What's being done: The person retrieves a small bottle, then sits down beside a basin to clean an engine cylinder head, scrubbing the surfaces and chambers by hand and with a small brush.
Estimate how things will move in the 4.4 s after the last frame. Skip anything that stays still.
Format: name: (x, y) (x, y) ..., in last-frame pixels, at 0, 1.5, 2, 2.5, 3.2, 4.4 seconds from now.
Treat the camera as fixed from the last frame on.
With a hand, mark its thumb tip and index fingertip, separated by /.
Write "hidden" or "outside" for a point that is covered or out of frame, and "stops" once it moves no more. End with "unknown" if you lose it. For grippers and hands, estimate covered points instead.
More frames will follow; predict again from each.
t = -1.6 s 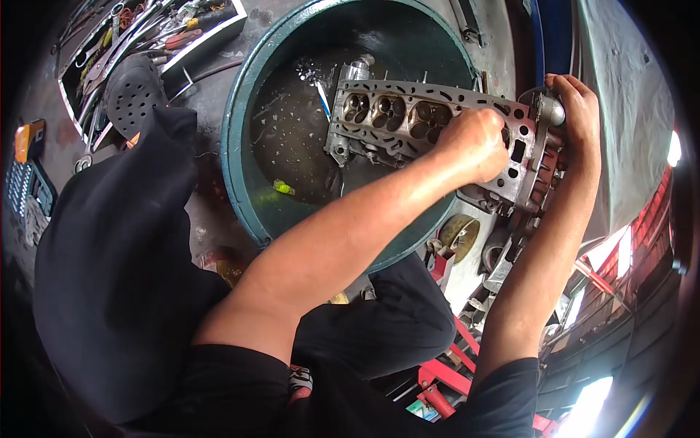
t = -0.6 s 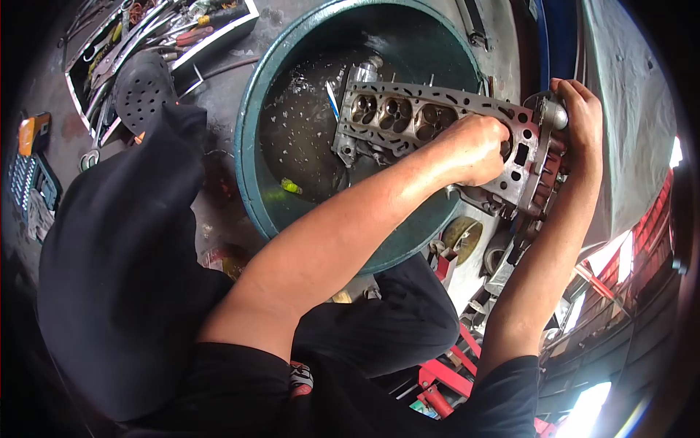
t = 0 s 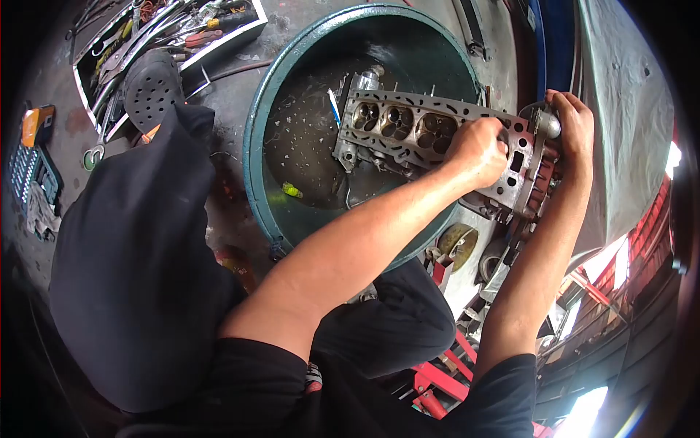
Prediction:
small dark scouring pad: (503, 136) (486, 146) (391, 53) (438, 86) (502, 146) (492, 158)
left hand: (502, 147)/(497, 139) (476, 148)/(484, 146) (392, 80)/(395, 75) (340, 121)/(336, 119) (500, 152)/(495, 145) (485, 158)/(481, 152)

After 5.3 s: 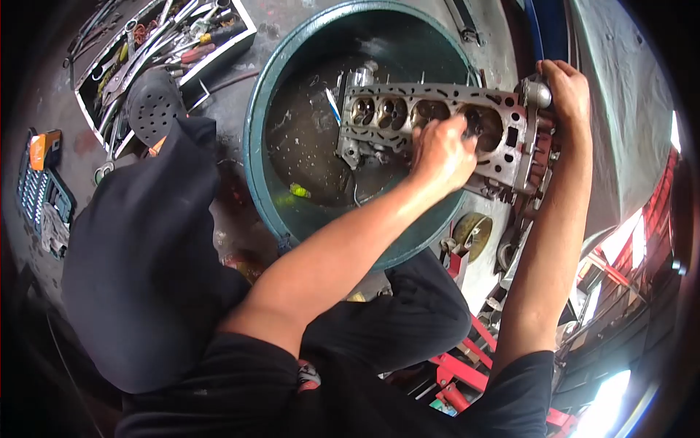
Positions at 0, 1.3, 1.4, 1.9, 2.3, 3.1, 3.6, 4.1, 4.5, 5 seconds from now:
metal engine cylinder head: (443, 131) (441, 130) (442, 130) (441, 129) (441, 128) (449, 130) (472, 135) (491, 137) (474, 132) (464, 129)
small dark scouring pad: (470, 129) (438, 130) (418, 127) (484, 124) (469, 104) (482, 112) (482, 129) (488, 134) (496, 127) (475, 133)
left hand: (472, 137)/(461, 132) (446, 130)/(436, 133) (432, 123)/(420, 125) (495, 135)/(484, 130) (481, 109)/(466, 102) (476, 116)/(474, 105) (473, 124)/(490, 118) (472, 121)/(492, 119) (484, 124)/(490, 126) (461, 123)/(474, 117)
right hand: (544, 62)/(543, 69) (544, 63)/(541, 70) (544, 62)/(541, 70) (544, 66)/(543, 73) (543, 60)/(541, 68) (545, 63)/(544, 69) (548, 66)/(548, 68) (565, 82)/(557, 79) (547, 69)/(546, 75) (546, 72)/(544, 73)

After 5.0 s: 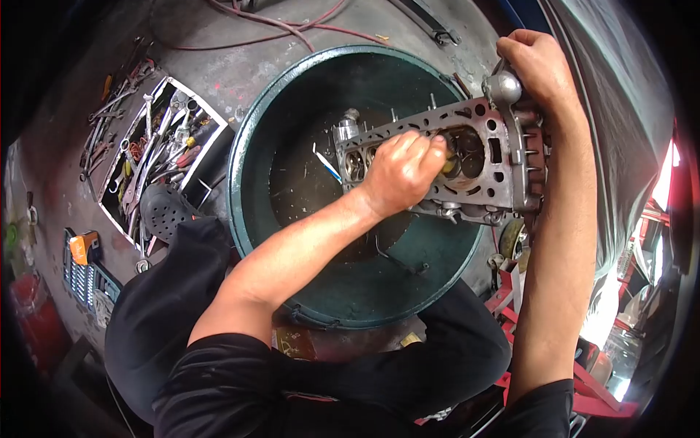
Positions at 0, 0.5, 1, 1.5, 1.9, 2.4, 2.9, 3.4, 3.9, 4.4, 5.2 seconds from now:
metal engine cylinder head: (440, 158) (436, 163) (435, 160) (430, 161) (430, 165) (425, 163) (435, 162) (440, 162) (435, 163) (436, 166) (429, 163)
small dark scouring pad: (448, 160) (465, 153) (466, 141) hidden hidden hidden hidden hidden hidden hidden (469, 139)
left hand: (431, 154)/(439, 143) (453, 148)/(453, 151) (452, 147)/(452, 147) (440, 140)/(438, 138) (305, 128)/(302, 127) (328, 153)/(329, 149) (451, 165)/(449, 161) (459, 152)/(457, 147) (449, 154)/(450, 148) (463, 147)/(456, 149) (464, 139)/(457, 147)

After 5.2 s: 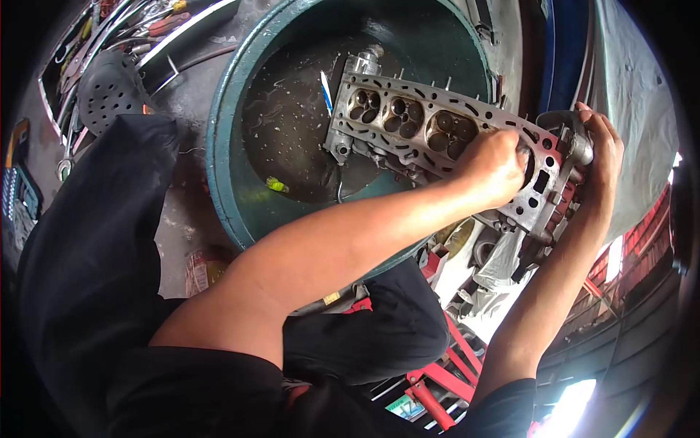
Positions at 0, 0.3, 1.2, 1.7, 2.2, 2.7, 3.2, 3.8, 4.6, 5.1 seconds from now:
metal engine cylinder head: (457, 146) (459, 145) (468, 151) (469, 154) (466, 151) (458, 151) (473, 156) stops
small dark scouring pad: (522, 157) hidden hidden hidden hidden hidden hidden (503, 174) hidden hidden
left hand: (519, 154)/(505, 155) (509, 182)/(507, 178) (501, 161)/(510, 160) (502, 175)/(507, 173) (503, 161)/(508, 160) (450, 120)/(448, 117) (318, 86)/(315, 78) (486, 172)/(501, 168) (506, 173)/(514, 168) (508, 176)/(518, 174)

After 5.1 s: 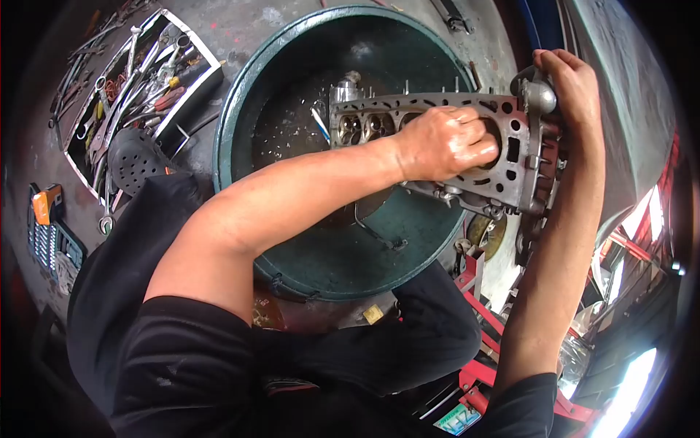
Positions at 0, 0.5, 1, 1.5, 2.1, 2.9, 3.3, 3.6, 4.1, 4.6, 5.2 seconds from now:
metal engine cylinder head: (445, 146) (442, 144) (442, 146) (446, 147) (440, 143) (456, 161) (443, 152) (433, 150) (430, 147) stops
blue and white toothbrush: (322, 126) (322, 126) (322, 126) (322, 126) (314, 134) (304, 146) (328, 153) (316, 147) (400, 167) (389, 157) (339, 159)
left hand: (477, 154)/(483, 148) (464, 142)/(478, 136) (456, 144)/(461, 135) (459, 144)/(456, 134) (339, 136)/(334, 128) (289, 149)/(287, 145) (323, 170)/(320, 179) (326, 167)/(325, 172) (395, 188)/(391, 193) (397, 176)/(393, 184) (349, 175)/(349, 184)
right hand: (541, 56)/(539, 65) (543, 58)/(540, 67) (546, 59)/(542, 69) (544, 58)/(542, 63) (541, 51)/(538, 57) (555, 71)/(548, 76) (549, 53)/(545, 56) (541, 42)/(540, 45) (538, 42)/(540, 49) stops

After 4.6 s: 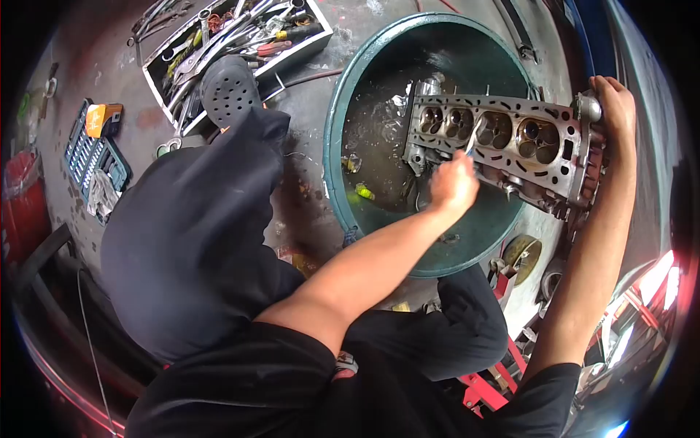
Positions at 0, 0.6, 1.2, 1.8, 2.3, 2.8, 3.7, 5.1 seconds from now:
blue and white toothbrush: (470, 146) (425, 140) (465, 148) (461, 141) (443, 138) (428, 136) hidden (380, 164)
left hand: (477, 162)/(471, 169) (434, 154)/(430, 163) (454, 162)/(449, 168) (448, 153)/(444, 156) (429, 152)/(427, 155) (429, 152)/(426, 156) (415, 137)/(413, 137) (398, 115)/(398, 119)
right hand: (595, 76)/(593, 84) (595, 76)/(593, 83) (596, 75)/(593, 84) (596, 77)/(594, 87) (596, 74)/(594, 82) (598, 76)/(597, 82) (596, 79)/(594, 86) (602, 95)/(598, 96)

